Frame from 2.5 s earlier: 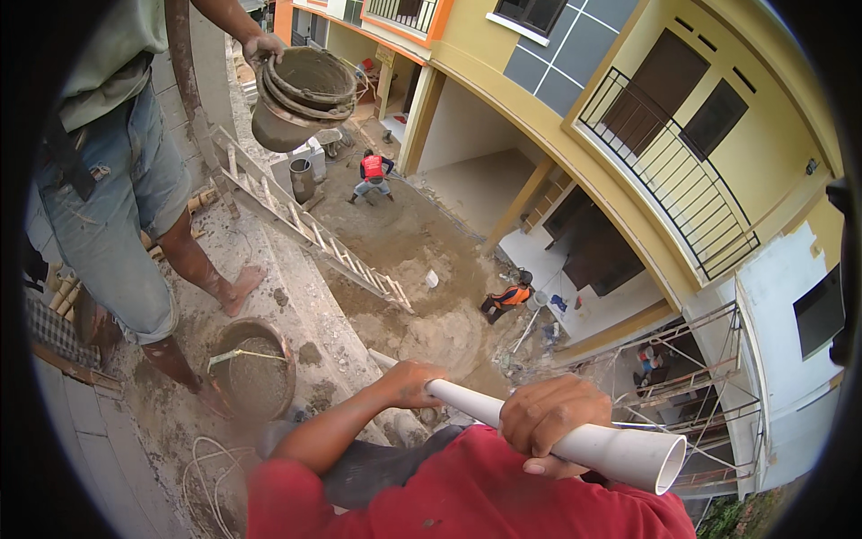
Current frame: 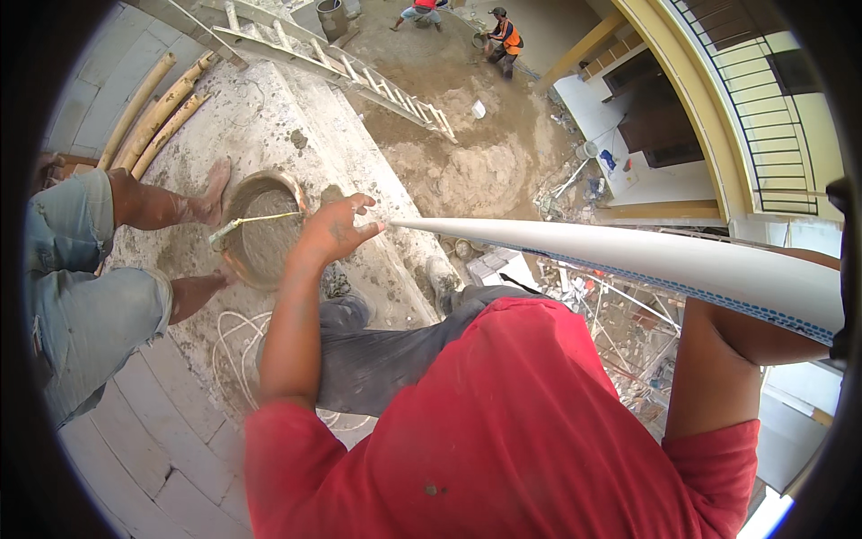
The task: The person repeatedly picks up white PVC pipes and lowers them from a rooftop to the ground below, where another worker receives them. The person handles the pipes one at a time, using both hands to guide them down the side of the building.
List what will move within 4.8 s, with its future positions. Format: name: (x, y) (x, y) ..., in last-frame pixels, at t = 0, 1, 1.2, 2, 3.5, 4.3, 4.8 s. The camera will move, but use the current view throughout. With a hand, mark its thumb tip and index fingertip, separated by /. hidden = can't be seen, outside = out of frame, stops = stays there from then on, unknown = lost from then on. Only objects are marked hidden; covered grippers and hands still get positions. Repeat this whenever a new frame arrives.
long white PVC pipe: (593, 247) (661, 306) (676, 322) (494, 283) (462, 267) (471, 277) (458, 251)
left hand: (381, 228)/(366, 204) (399, 221)/(385, 196) (405, 223)/(392, 196) (479, 272)/(485, 252) (436, 257)/(447, 244) (351, 254)/(341, 238) (338, 200)/(306, 193)

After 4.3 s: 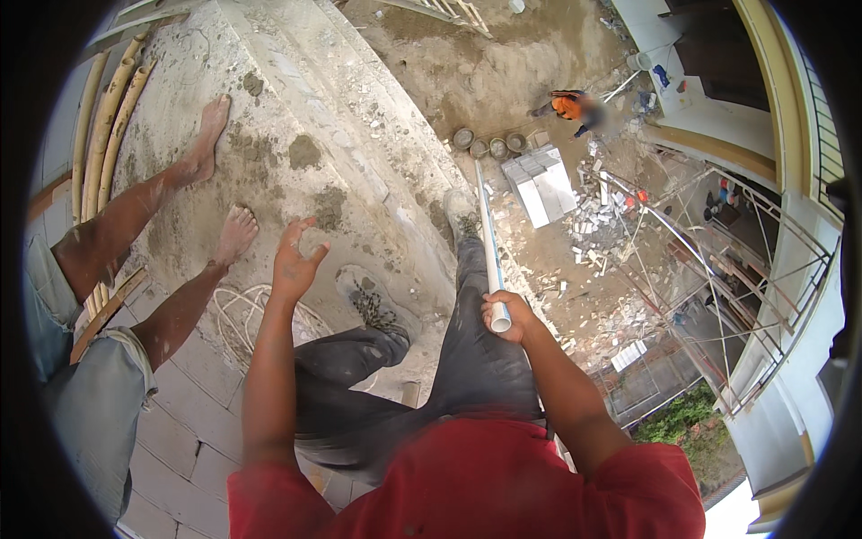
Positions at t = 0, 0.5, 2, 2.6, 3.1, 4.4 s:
long white PVC pipe: (490, 249) (481, 194) (473, 184) (484, 182) (488, 181) (483, 210)
mortar bucket with orange and green handle: hidden hidden hidden (467, 143) (467, 143) (432, 140)
left hand: (325, 241)/(311, 217) (316, 147)/(274, 147) (298, 147)/(266, 150) (287, 151)/(266, 147) (262, 165)/(257, 147) (319, 145)/(278, 144)
right hand: (487, 297)/(486, 298) (497, 234)/(493, 238) (485, 213)/(486, 215) (488, 209)/(489, 211) (491, 198)/(493, 199) (502, 256)/(504, 261)

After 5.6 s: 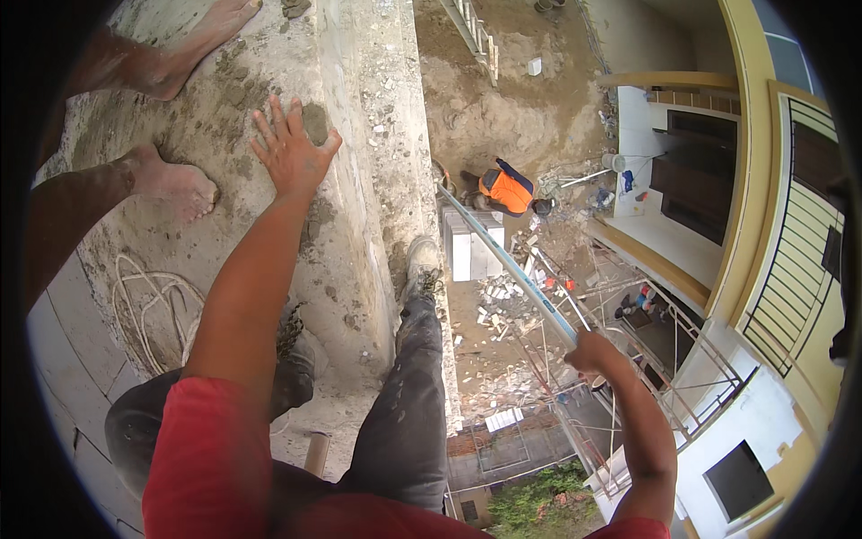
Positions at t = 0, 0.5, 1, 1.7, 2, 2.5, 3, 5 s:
long white PVC pipe: (512, 267) (622, 423) outside outside hidden hidden hidden outside
mortar bucket with orange and green handle: (439, 178) (492, 258) outside (404, 532) outside (140, 486) (128, 327) hidden
left hand: (333, 136)/(296, 97) (579, 386)/(586, 366) unknown

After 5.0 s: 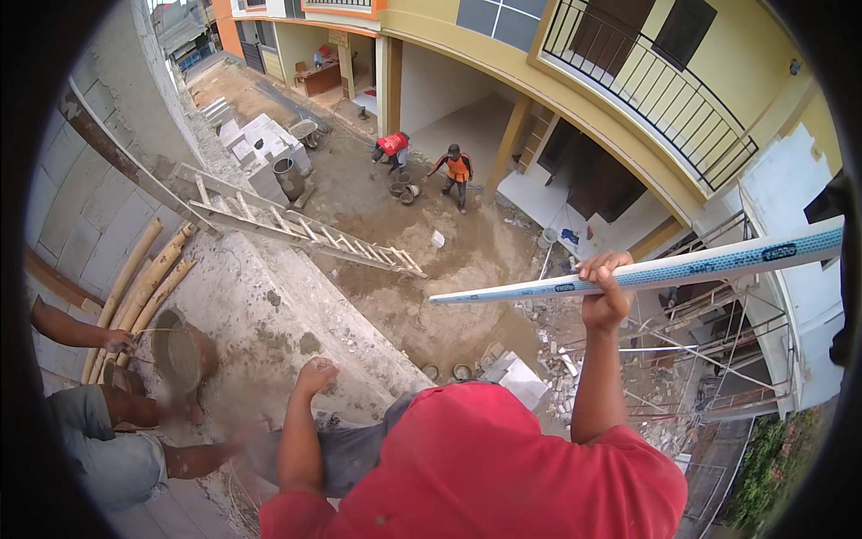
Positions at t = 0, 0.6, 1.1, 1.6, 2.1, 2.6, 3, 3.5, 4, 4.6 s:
long white PVC pipe: (620, 279) (484, 200) (437, 295) (483, 337) (493, 372) (447, 364) (443, 365) (433, 366) (430, 374) (431, 373)
left hand: (338, 367)/(332, 367) (427, 319)/(402, 273) (488, 293)/(470, 297) (481, 340)/(478, 321) (483, 376)/(486, 356) (487, 395)/(493, 386) (399, 376)/(392, 365) (307, 338)/(283, 328) (297, 338)/(286, 330) (290, 340)/(288, 331)
right hand: (601, 271)/(607, 272) (462, 311)/(471, 311) (450, 350)/(446, 324) (477, 345)/(471, 312) (488, 333)/(476, 362) (503, 410)/(491, 379) (473, 396)/(477, 398) (451, 383)/(454, 386) (446, 387)/(448, 389) (445, 389)/(446, 390)

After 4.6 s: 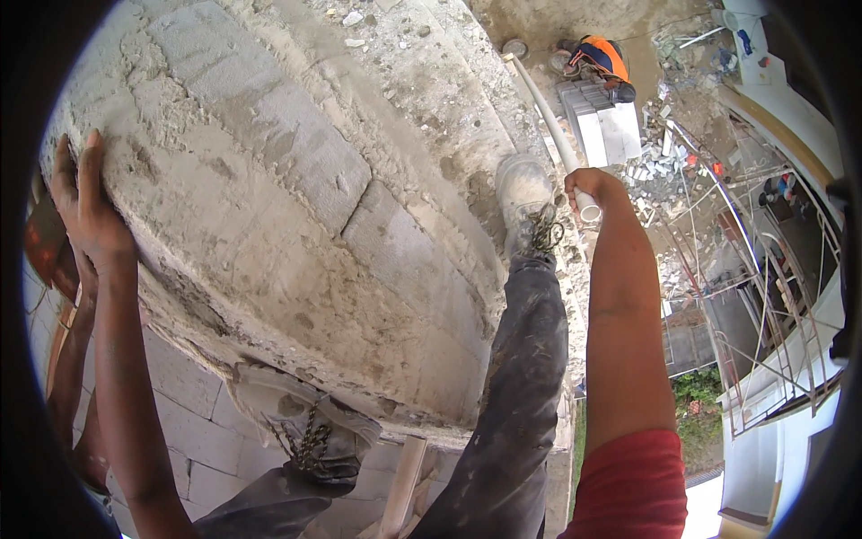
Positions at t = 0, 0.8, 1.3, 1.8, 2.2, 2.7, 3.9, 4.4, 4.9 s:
long white PVC pipe: (555, 135) (577, 131) (562, 124) (555, 127) (554, 150) (557, 154) hidden hidden hidden
mortar bucket with green and yellow handle: (563, 62) (563, 62) (563, 62) (516, 73) hidden hidden hidden hidden hidden
left hand: (93, 158)/(88, 127) (84, 178)/(70, 150) (72, 181)/(58, 155) (89, 153)/(90, 116) (104, 124)/(74, 126) (105, 125)/(73, 128) unknown
right hand: (568, 191)/(569, 194) (574, 168)/(575, 171) (560, 160)/(561, 162) (566, 173)/(567, 175) (567, 212)/(564, 213) (573, 196)/(573, 199) unknown

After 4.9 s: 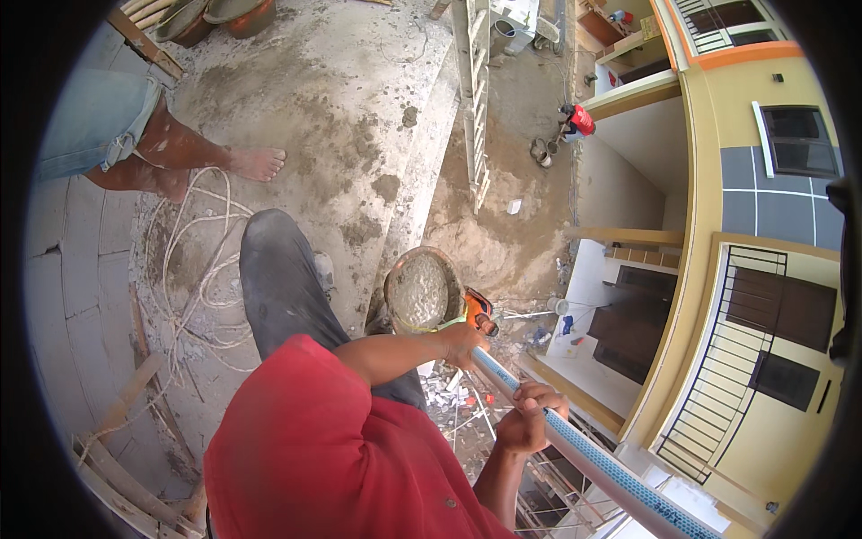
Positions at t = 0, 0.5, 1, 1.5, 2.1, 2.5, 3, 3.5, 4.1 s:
long white PVC pipe: (559, 429) (606, 446) (522, 359) (503, 280) (512, 385) (506, 394) (516, 448) (489, 446) (456, 408)
mortar bucket with green and yellow handle: (423, 290) (423, 296) (329, 206) (322, 187) (331, 183) stops
left hand: (469, 369)/(477, 352) (523, 380)/(526, 365) (423, 269)/(420, 261) (408, 205)/(398, 182) (477, 299)/(479, 283) (496, 327)/(497, 317) (492, 381)/(498, 372) (471, 409)/(478, 402) (438, 409)/(444, 407)
right hand: (530, 407)/(535, 409) outside/(667, 532) (521, 451)/(541, 436) (423, 271)/(436, 261) (520, 467)/(544, 450) (498, 491)/(522, 486) (517, 514)/(532, 508) (482, 536)/(509, 520) (484, 474)/(471, 446)

